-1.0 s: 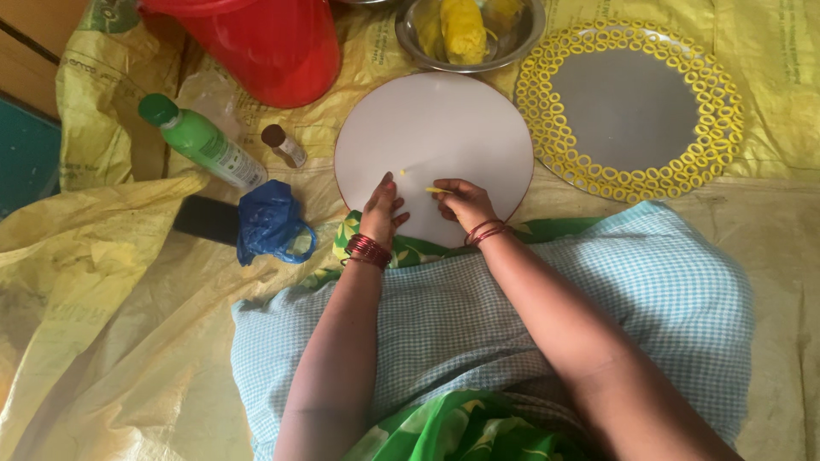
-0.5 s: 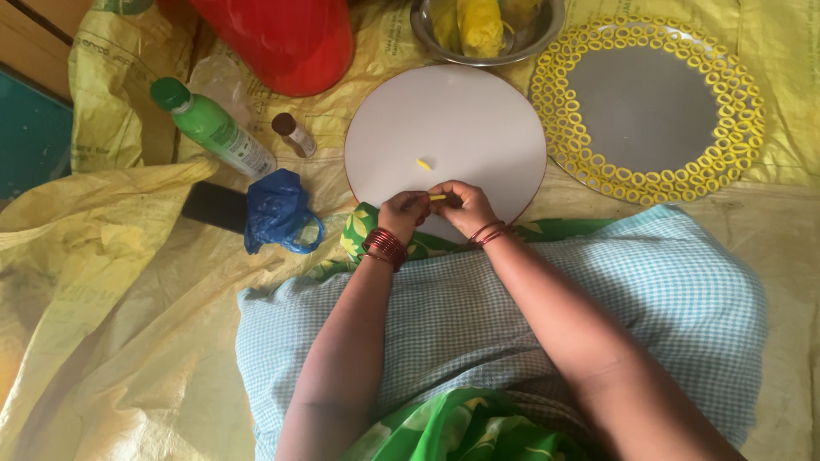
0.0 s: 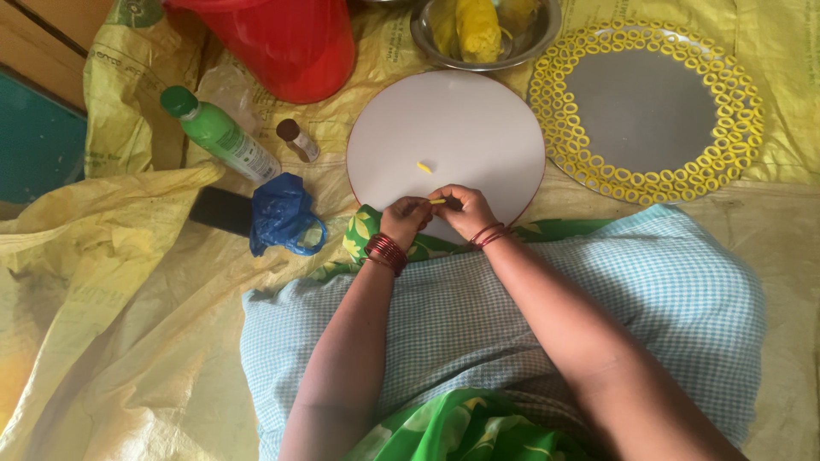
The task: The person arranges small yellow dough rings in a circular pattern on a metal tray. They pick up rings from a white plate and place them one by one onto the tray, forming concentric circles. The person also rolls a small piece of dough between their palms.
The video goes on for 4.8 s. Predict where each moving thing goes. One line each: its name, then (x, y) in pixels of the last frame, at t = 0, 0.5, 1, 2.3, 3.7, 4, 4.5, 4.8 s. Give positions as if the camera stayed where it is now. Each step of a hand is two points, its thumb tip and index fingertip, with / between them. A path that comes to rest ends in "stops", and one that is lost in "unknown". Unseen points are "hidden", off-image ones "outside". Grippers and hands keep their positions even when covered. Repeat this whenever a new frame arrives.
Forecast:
yellow dough strip: (437, 201) (434, 201) (437, 202) (441, 183) hidden (423, 187) (414, 189) (409, 190)
small yellow dough piece: hidden hidden hidden (424, 190) (392, 152) stops
left hand: (426, 203)/(427, 204) (420, 200)/(425, 202) (422, 200)/(427, 206) (413, 192)/(417, 184) (370, 160)/(425, 142) (379, 171)/(430, 154) (362, 164)/(415, 143) (367, 167)/(425, 150)
right hand: (433, 208)/(431, 199) (431, 207)/(430, 198) (432, 207)/(431, 200) (438, 187)/(441, 182) (395, 152)/(399, 130) (404, 139)/(412, 116) (385, 155)/(390, 131) (390, 145)/(396, 119)

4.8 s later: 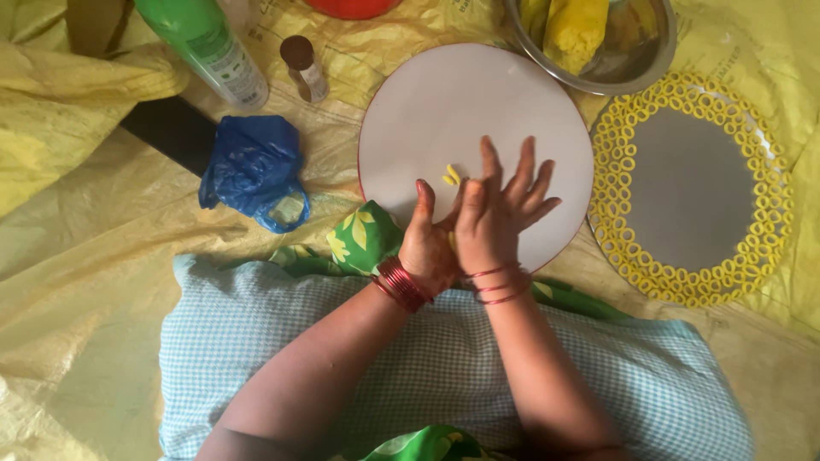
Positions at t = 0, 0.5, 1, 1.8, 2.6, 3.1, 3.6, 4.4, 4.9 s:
yellow dough strip: (452, 239) (445, 229) (419, 208) hidden hidden (434, 233) (432, 249) (434, 245) (433, 237)
left hand: (410, 184)/(481, 187) (379, 164)/(480, 151) (346, 152)/(439, 123) (391, 180)/(476, 168) (390, 176)/(485, 164) (381, 172)/(484, 157) (386, 172)/(480, 155) (369, 171)/(469, 144) (375, 173)/(472, 148)
right hand: (463, 182)/(477, 143) (486, 189)/(503, 134) (407, 253)/(415, 181) (433, 306)/(440, 225) (431, 311)/(435, 230) (435, 303)/(445, 222) (415, 317)/(434, 239) (423, 308)/(439, 238) (424, 300)/(442, 233)

